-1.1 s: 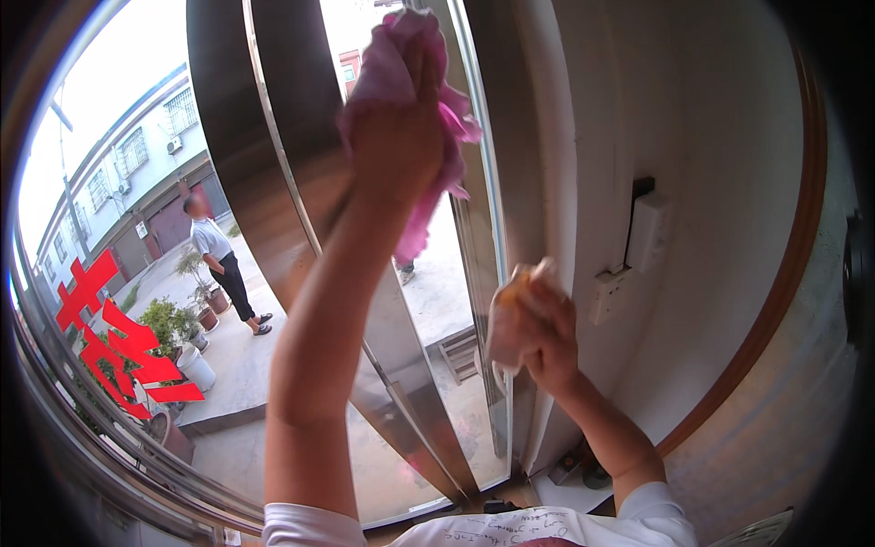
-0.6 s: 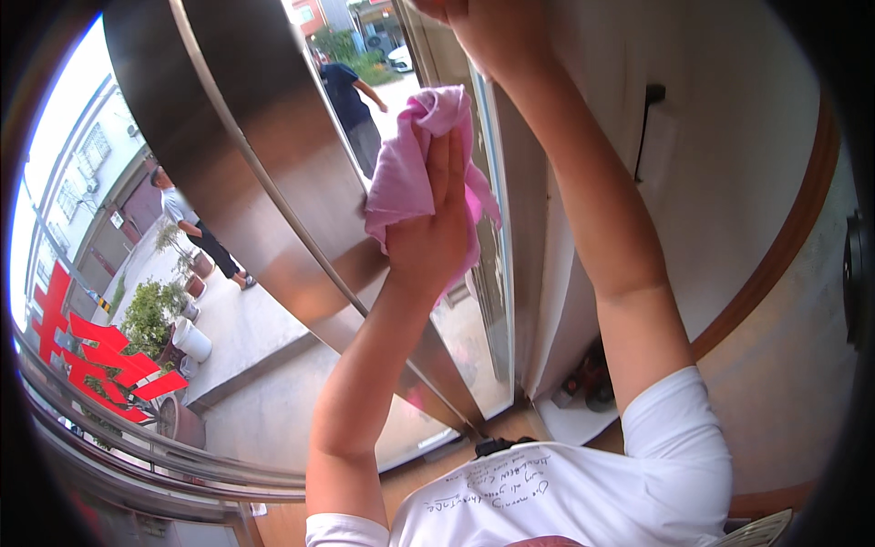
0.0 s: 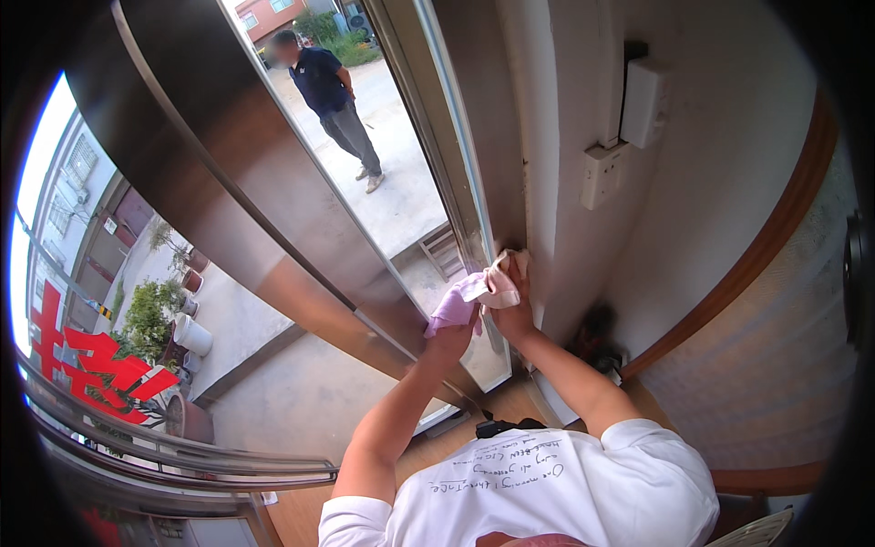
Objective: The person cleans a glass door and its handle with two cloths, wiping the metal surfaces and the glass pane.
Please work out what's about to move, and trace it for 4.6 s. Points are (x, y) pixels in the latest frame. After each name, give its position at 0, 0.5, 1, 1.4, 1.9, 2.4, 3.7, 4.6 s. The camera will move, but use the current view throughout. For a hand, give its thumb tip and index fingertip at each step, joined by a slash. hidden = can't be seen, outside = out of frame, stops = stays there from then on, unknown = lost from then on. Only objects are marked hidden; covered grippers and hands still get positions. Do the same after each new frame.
pink cloth: (455, 308) (418, 223) (451, 315) (378, 250) (410, 350) (409, 365) (435, 377) (468, 381)
stained off-white cloth: (498, 280) (477, 155) (498, 281) (427, 161) (455, 290) (463, 323) (498, 341) (508, 363)
left hand: (479, 300)/(478, 281) (463, 221)/(452, 185) (476, 307)/(469, 292) (404, 262)/(402, 233) (433, 349)/(433, 330) (433, 370)/(438, 362) (456, 389)/(462, 373) (476, 385)/(481, 379)
right hand: (488, 289)/(489, 263) (455, 186)/(459, 151) (498, 293)/(489, 271) (403, 203)/(396, 170) (447, 300)/(436, 278) (442, 331)/(444, 304) (480, 334)/(490, 323) (497, 358)/(502, 354)

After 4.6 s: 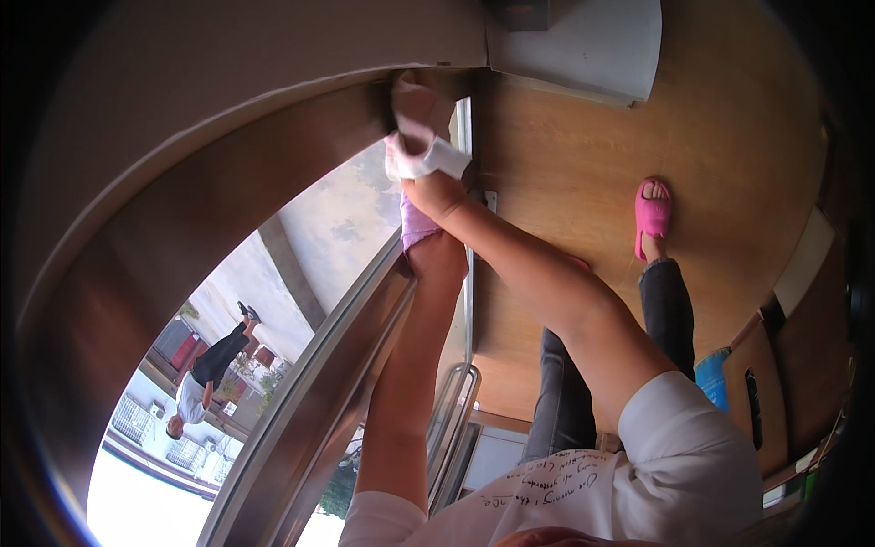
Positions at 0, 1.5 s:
pink cloth: (417, 223) (460, 215)
stained off-white cloth: (421, 131) (471, 146)
left hand: (436, 212)/(433, 188) (477, 212)/(474, 198)
right hand: (393, 152)/(392, 135) (465, 163)/(470, 148)

